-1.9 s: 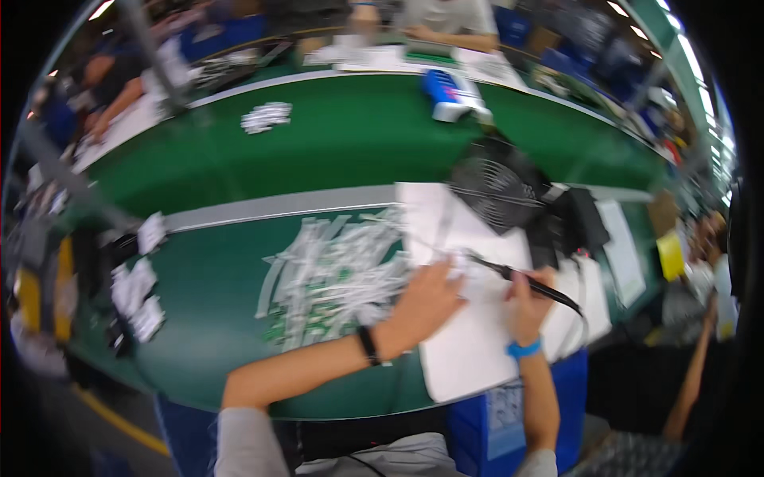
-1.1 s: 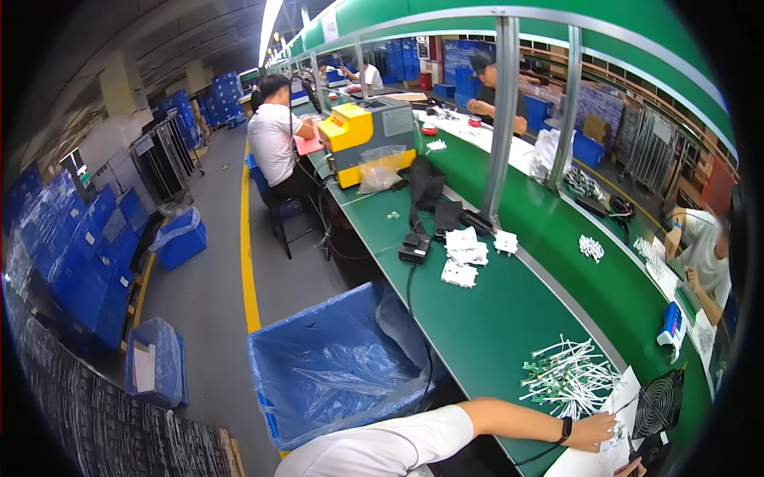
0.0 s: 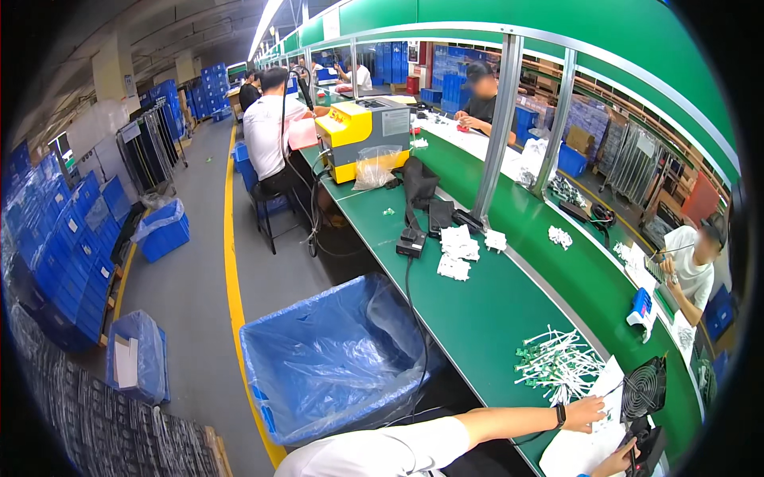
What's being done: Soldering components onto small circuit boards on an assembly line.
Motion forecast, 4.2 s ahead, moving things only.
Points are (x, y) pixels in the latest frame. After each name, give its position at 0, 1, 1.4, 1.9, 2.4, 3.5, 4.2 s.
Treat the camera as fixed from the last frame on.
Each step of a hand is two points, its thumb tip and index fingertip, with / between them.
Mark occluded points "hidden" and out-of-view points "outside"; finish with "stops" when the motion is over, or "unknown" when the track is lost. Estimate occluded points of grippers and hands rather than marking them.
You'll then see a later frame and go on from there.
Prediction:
black soldering iron: (633, 456) (620, 461) (614, 457) (615, 455) (614, 455) (643, 461) (640, 451)
white plastic housing with wired circuit board: (602, 414) (608, 413) (622, 406) (618, 405) (617, 405) (601, 418) (605, 315)
left hand: (583, 435)/(601, 417) (576, 438)/(585, 427) (577, 435)/(590, 421) (577, 436)/(590, 422) (578, 436)/(591, 422) (577, 451)/(591, 432) (592, 342)/(598, 323)
right hand: (636, 436)/(633, 440) (623, 454)/(619, 461) (613, 450)/(613, 457) (616, 448)/(613, 456) (613, 450)/(612, 457) (645, 450)/(641, 452) (610, 467)/(619, 464)

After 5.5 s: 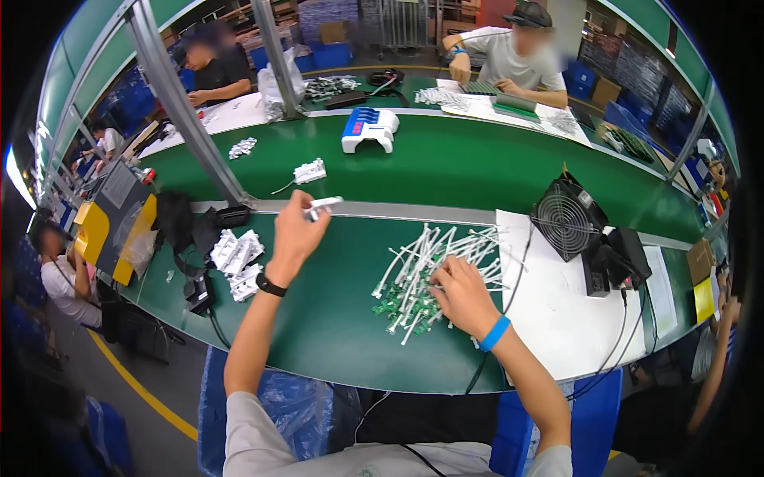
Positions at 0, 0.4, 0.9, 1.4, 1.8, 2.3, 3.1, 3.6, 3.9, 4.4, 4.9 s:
black soldering iron: (617, 262) (617, 262) (617, 262) (617, 262) (617, 262) (617, 262) (617, 262) (629, 280) (604, 309) (592, 309) (592, 309)
white plastic housing: (322, 207) (375, 253) (400, 254) (403, 238) (419, 248) (429, 247) (514, 280) (537, 303) stops
small green circuit board with white wire: hidden hidden (472, 238) (463, 238) (453, 247) (446, 243) (524, 273) (545, 300) stops
left hand: (323, 209)/(309, 203) (376, 243)/(366, 242) (406, 247)/(404, 241) (410, 240)/(405, 229) (429, 251)/(426, 238) (441, 252)/(436, 244) (521, 279)/(518, 268) (539, 305)/(537, 283) (538, 319)/(546, 285) (528, 321)/(542, 299) (528, 321)/(544, 297)
right hand: (435, 291)/(437, 282) (438, 294)/(442, 283) (456, 235)/(463, 237) (462, 233)/(468, 235) (452, 248)/(457, 250) (452, 252)/(456, 242) (601, 270)/(604, 275) (624, 272)/(626, 271) (606, 299)/(606, 302) (589, 299)/(590, 303) (591, 300)/(590, 304)

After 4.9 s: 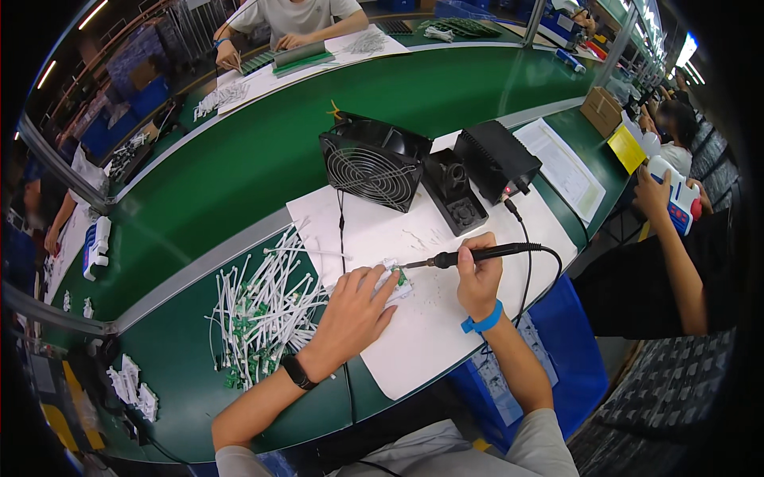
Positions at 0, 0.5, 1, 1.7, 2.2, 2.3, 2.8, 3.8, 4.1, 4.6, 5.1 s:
black soldering iron: (468, 255) (464, 252) (472, 245) (476, 259) (474, 260) (473, 261) (473, 263) (444, 273) (433, 273) (430, 279) (439, 272)
white plastic housing: (393, 283) (414, 286) (451, 294) (397, 279) (397, 279) (398, 279) (400, 281) (378, 278) stops
small green circuit board with white wire: (399, 277) (393, 276) (389, 272) (392, 278) (391, 280) (391, 280) (392, 281) (390, 258) stops
left hand: (390, 308)/(393, 274) (380, 306)/(390, 272) (370, 304)/(384, 270) stops
right hand: (459, 248)/(462, 252) (442, 249)/(446, 249) (437, 244)/(442, 244) (456, 253)/(460, 256) (450, 259)/(454, 261) (449, 259)/(453, 260) (448, 260)/(452, 263) (443, 261)/(451, 263) (439, 262)/(444, 265) (440, 267)/(448, 269) (463, 257)/(466, 264)

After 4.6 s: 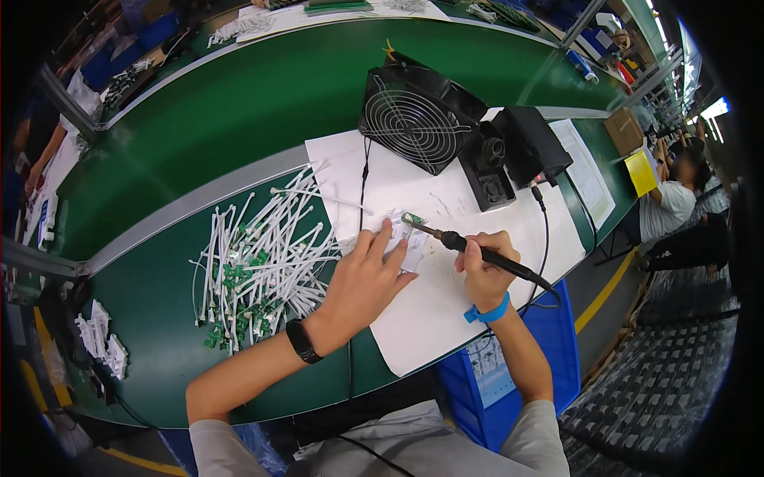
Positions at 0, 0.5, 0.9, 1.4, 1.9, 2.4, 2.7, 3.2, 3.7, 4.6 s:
black soldering iron: (477, 250) (491, 245) (491, 246) (555, 216) (520, 163) (510, 170) stops
white plastic housing: (406, 240) (403, 238) (405, 238) (405, 238) (386, 243) (201, 454) (51, 337) hidden hidden hidden
left hand: (409, 277)/(399, 243) (409, 277)/(399, 243) (408, 276)/(401, 244) (411, 276)/(400, 242) (425, 272)/(416, 242) (406, 221)/(384, 161) (220, 161)/(192, 140) (147, 182)/(125, 192) (178, 175)/(140, 159) (107, 328)/(77, 327)
right hand: (467, 240)/(472, 244) (491, 234)/(492, 242) (492, 235)/(493, 243) (560, 204)/(552, 212) (515, 147)/(514, 145) (509, 154)/(511, 156) (470, 202)/(468, 208) (401, 367)/(405, 376) unknown

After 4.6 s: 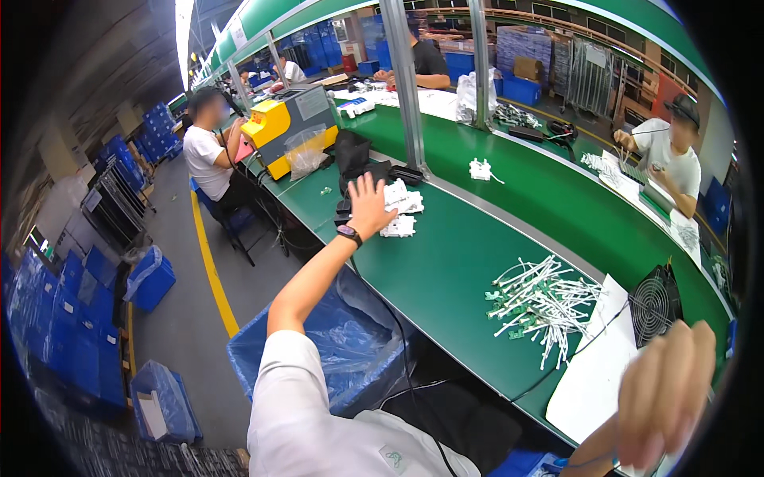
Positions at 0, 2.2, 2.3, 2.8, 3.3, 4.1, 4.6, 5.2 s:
black soldering iron: (669, 368) (669, 368) (669, 368) (669, 368) (669, 368) (669, 368) (671, 371) (664, 405)
white plastic housing: (393, 192) (534, 263) (534, 263) (533, 272) (528, 289) (580, 288) (594, 343) (605, 359)
small green circuit board with white wire: hidden (566, 254) (566, 254) (536, 275) (535, 278) (582, 274) (601, 347) (608, 364)
left hand: (396, 210)/(380, 180) (542, 267)/(542, 250) (542, 272)/(541, 250) (537, 292)/(538, 256) (537, 290)/(544, 268) (580, 282)/(586, 262) (595, 344)/(602, 328) (597, 372)/(615, 343)
right hand: (670, 426)/(653, 421) (566, 259)/(567, 259) (566, 259)/(567, 259) (541, 281)/(543, 283) (541, 287)/(540, 283) (581, 327)/(587, 306) (664, 363)/(668, 370) (665, 394)/(663, 396)

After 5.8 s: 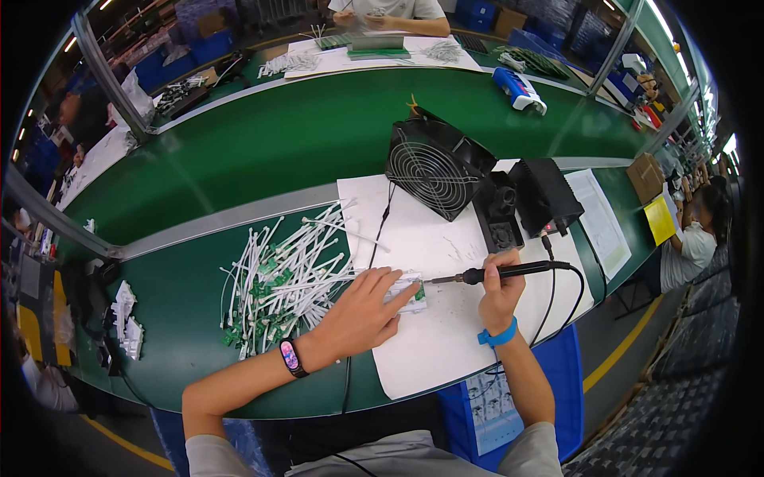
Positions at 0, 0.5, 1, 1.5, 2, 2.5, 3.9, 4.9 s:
black soldering iron: (494, 273) (488, 276) (498, 264) (496, 266) (493, 275) (464, 272) (483, 218) (488, 247)
white plastic housing: (407, 292) (406, 292) (414, 286) (415, 283) (418, 279) (418, 276) (412, 265) (413, 267)
left hand: (394, 315)/(416, 282) (393, 317)/(415, 285) (409, 319)/(420, 281) (415, 313)/(422, 276) (414, 311)/(424, 274) (417, 295)/(425, 272) (411, 284)/(419, 262) (409, 286)/(417, 265)
right hand: (486, 263)/(492, 269) (481, 268)/(488, 272) (488, 253)/(491, 258) (497, 245)/(498, 251) (489, 245)/(491, 253) (489, 232)/(488, 244) (480, 198)/(478, 198) (487, 217)/(480, 218)

